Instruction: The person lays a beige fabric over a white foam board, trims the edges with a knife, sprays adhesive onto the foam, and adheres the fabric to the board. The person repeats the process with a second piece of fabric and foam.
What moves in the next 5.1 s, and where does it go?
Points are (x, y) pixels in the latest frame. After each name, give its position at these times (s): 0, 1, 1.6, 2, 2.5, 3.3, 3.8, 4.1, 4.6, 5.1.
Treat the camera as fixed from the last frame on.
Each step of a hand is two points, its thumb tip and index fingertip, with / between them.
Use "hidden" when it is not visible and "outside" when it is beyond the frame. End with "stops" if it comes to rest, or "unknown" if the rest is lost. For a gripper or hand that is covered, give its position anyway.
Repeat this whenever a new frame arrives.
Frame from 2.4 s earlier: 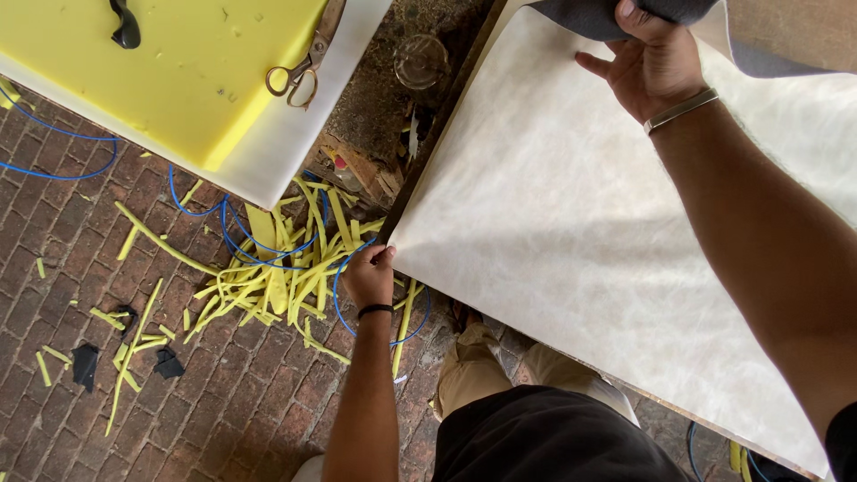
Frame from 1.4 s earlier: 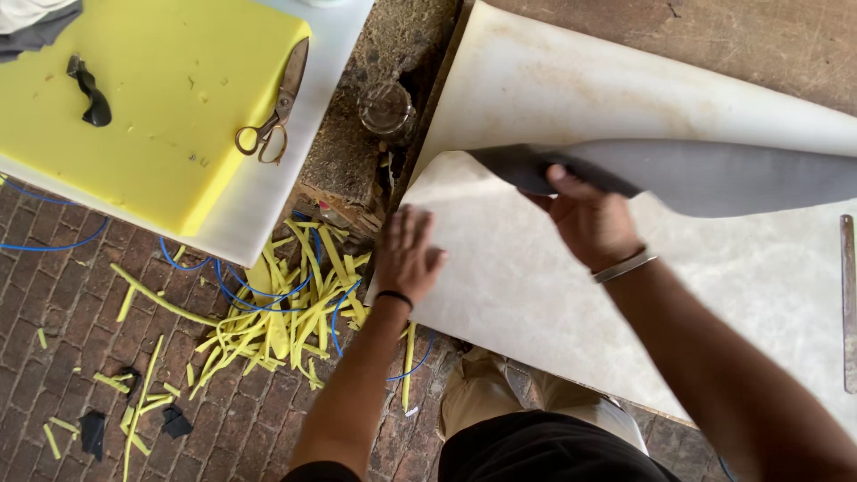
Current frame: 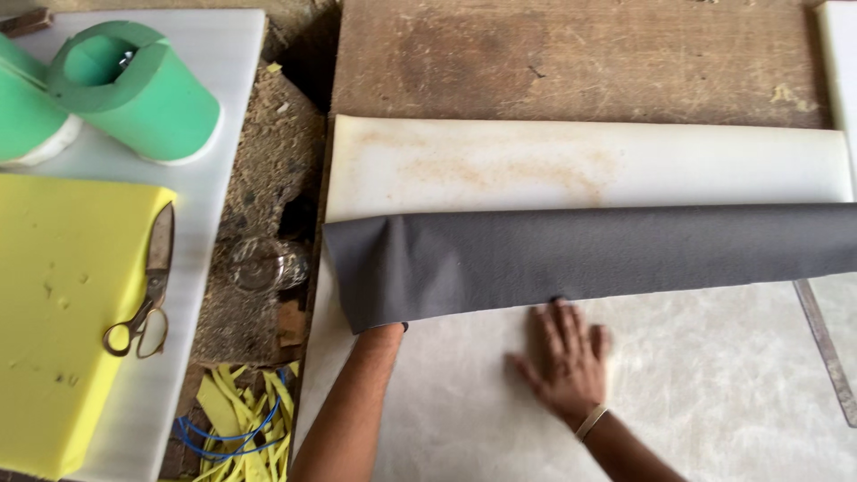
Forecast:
beige fabric sheet with grey backing: (603, 348) (576, 325) (561, 302) (545, 298) (545, 260) (553, 280) stops
left hand: (428, 251)/(402, 221) (452, 241)/(430, 221) (463, 218)/(453, 222) (428, 200)/(385, 183) (367, 145)/(344, 115) (368, 122)/(330, 98) (371, 119)/(331, 96) (544, 242)/(521, 197) outside (355, 399)/(327, 353)
right hand: (505, 355)/(535, 303) (549, 215)/(568, 181) (531, 155)/(554, 112) (437, 245)/(435, 198) (374, 170)/(372, 133) (488, 143)/(511, 97) (568, 146)/(597, 100) (567, 145)/(595, 102) (499, 316)/(522, 271) (505, 444)/(543, 402)

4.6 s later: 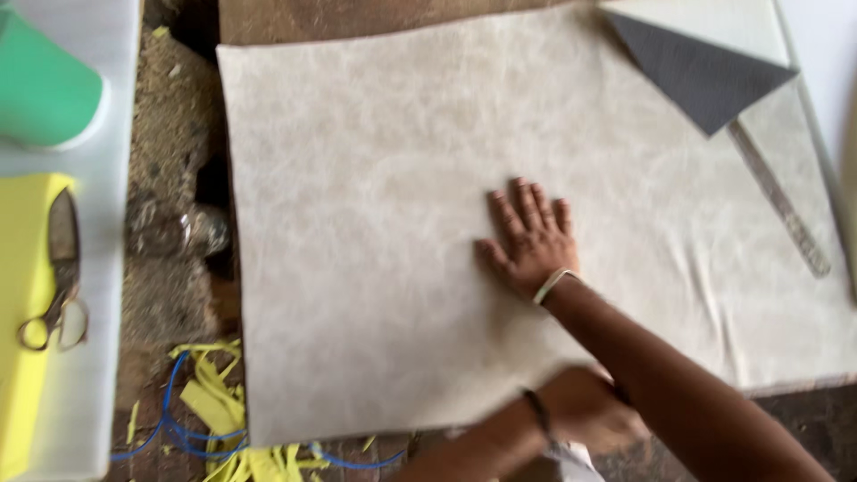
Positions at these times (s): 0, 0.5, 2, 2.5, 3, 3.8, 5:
metal ruler: (777, 194) (777, 194) (777, 194) (777, 194) (777, 194) (777, 194) outside
left hand: (638, 422)/(642, 406) (351, 358)/(311, 317) (337, 90)/(295, 64) (321, 79)/(282, 55) (405, 127)/(373, 92) (511, 403)/(509, 357) (823, 406)/(830, 331)
right hand: (483, 241)/(500, 190) (512, 371)/(545, 320) (376, 105)/(382, 60) (384, 94)/(392, 46) (491, 124)/(516, 75) (515, 401)/(534, 355) outside

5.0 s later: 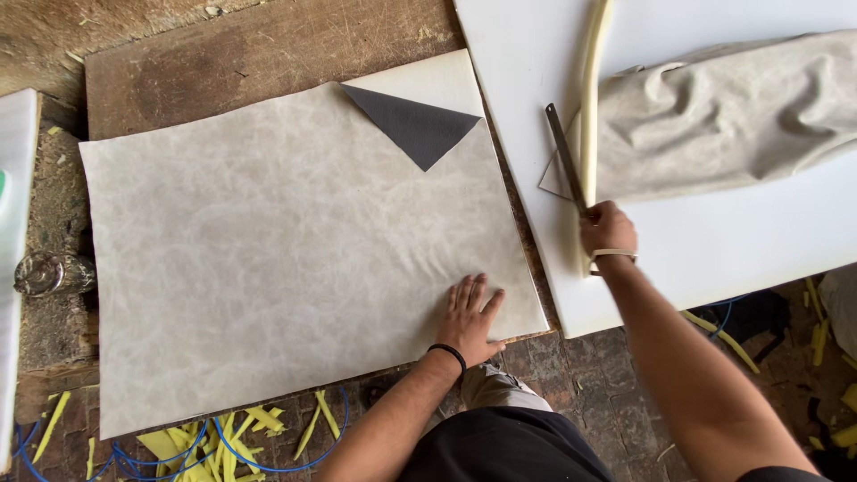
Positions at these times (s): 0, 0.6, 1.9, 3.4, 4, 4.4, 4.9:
beige fabric sheet with grey backing: (301, 241) (299, 233) (245, 265) (210, 272) stops
metal ruler: (569, 174) (588, 172) stops
metal spray gun: (54, 274) (54, 274) (54, 274) (54, 274) (54, 274) (51, 265) outside
left hand: (502, 346)/(499, 288) (391, 262)/(386, 267) (294, 330)/(282, 293) (139, 338)/(136, 331) (130, 280)/(54, 271) (94, 269)/(12, 243) outside
right hand: (579, 219)/(589, 214) (536, 212)/(542, 201) (377, 258)/(386, 242) (139, 332)/(143, 338) (139, 324)/(148, 325) (155, 338)/(165, 337) (40, 351)/(70, 296)

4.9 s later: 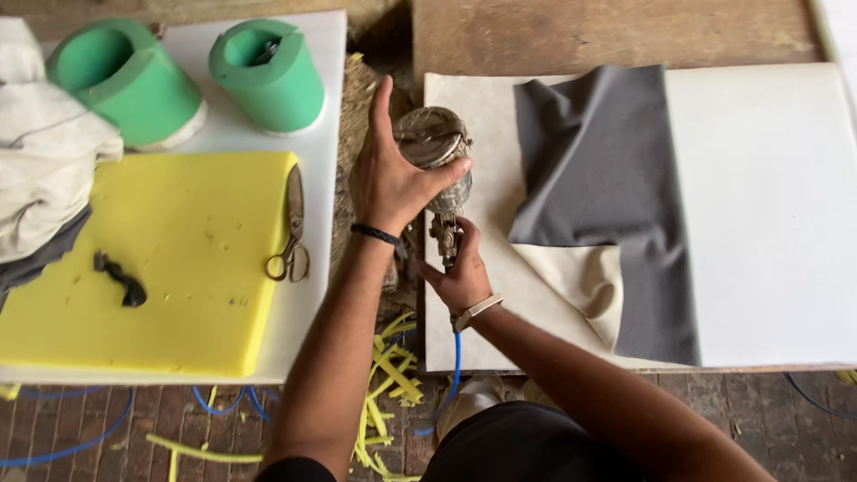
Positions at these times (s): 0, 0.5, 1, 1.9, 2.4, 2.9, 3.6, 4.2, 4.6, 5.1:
metal spray gun: (439, 174) (745, 131) outside outside outside outside outside outside outside outside
blue air hose: (457, 368) (577, 359) (692, 305) (819, 282) (839, 322) (816, 449) outside (718, 446) (789, 477) (767, 424)
left hand: (464, 164)/(379, 81) (608, 322)/(603, 334) (633, 321)/(622, 336) (775, 310)/(756, 319) (791, 330)/(769, 334) (760, 408)/(735, 394) (677, 472)/(657, 444) (649, 439)/(626, 422) (709, 422)/(683, 405) (698, 410)/(671, 398)
right hand: (420, 268)/(455, 219) (666, 188)/(672, 179) (828, 119)/(827, 122) outside outside outside (828, 427)/(823, 427) outside outside outside

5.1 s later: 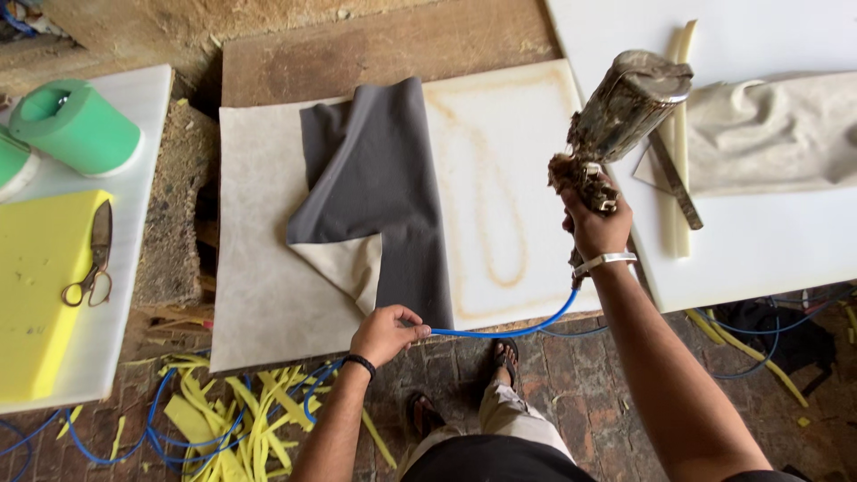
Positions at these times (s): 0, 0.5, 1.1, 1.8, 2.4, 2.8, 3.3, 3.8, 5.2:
beige fabric sheet with grey backing: (332, 221) (332, 221) (332, 221) (332, 221) (332, 221) (332, 221) (332, 221) (332, 221) (268, 191)
metal spray gun: (616, 134) (617, 206) (682, 128) (627, 243) (574, 189) (561, 192) (314, 159) (216, 220) (206, 206)
blue air hose: (495, 335) (535, 380) (526, 324) (496, 401) (496, 384) (477, 389) (211, 336) stops
left hand: (431, 331)/(419, 327) (469, 329)/(456, 317) (463, 316)/(451, 314) (422, 368)/(415, 347) (412, 353)/(408, 337) (390, 355)/(390, 339) (278, 285)/(270, 245) (209, 284)/(214, 272) (297, 280)/(288, 250)
right hand: (566, 194)/(581, 177) (591, 256)/(596, 253) (626, 184)/(646, 170) (567, 301)/(583, 289) (534, 252)/(540, 251) (522, 245)/(528, 239) (266, 220)/(282, 192) (241, 256)/(251, 245) (371, 265)/(366, 257)

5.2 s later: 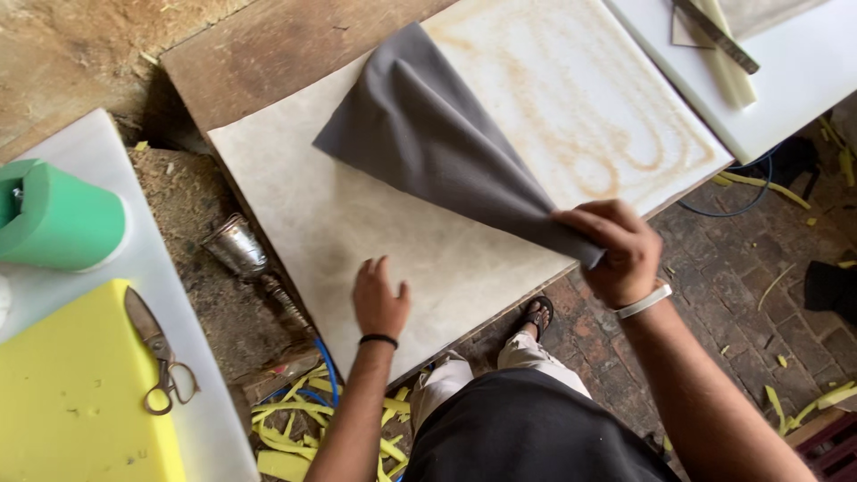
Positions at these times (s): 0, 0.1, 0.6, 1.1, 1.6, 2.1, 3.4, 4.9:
beige fabric sheet with grey backing: (402, 187) (448, 176) (488, 159) (486, 129) (511, 118) (533, 102) (499, 128) (452, 75)
left hand: (400, 283)/(378, 256) (446, 277)/(421, 246) (558, 224)/(540, 190) (636, 133)/(620, 123) (741, 133)/(744, 97) (611, 160)/(573, 140) (606, 109)/(596, 80) outside
right hand: (566, 221)/(562, 214) (634, 191)/(626, 189) (793, 120)/(792, 112) (752, 121)/(751, 122) (732, 128)/(740, 130) (735, 128)/(751, 126) (654, 138)/(657, 105) (579, 39)/(611, 5)

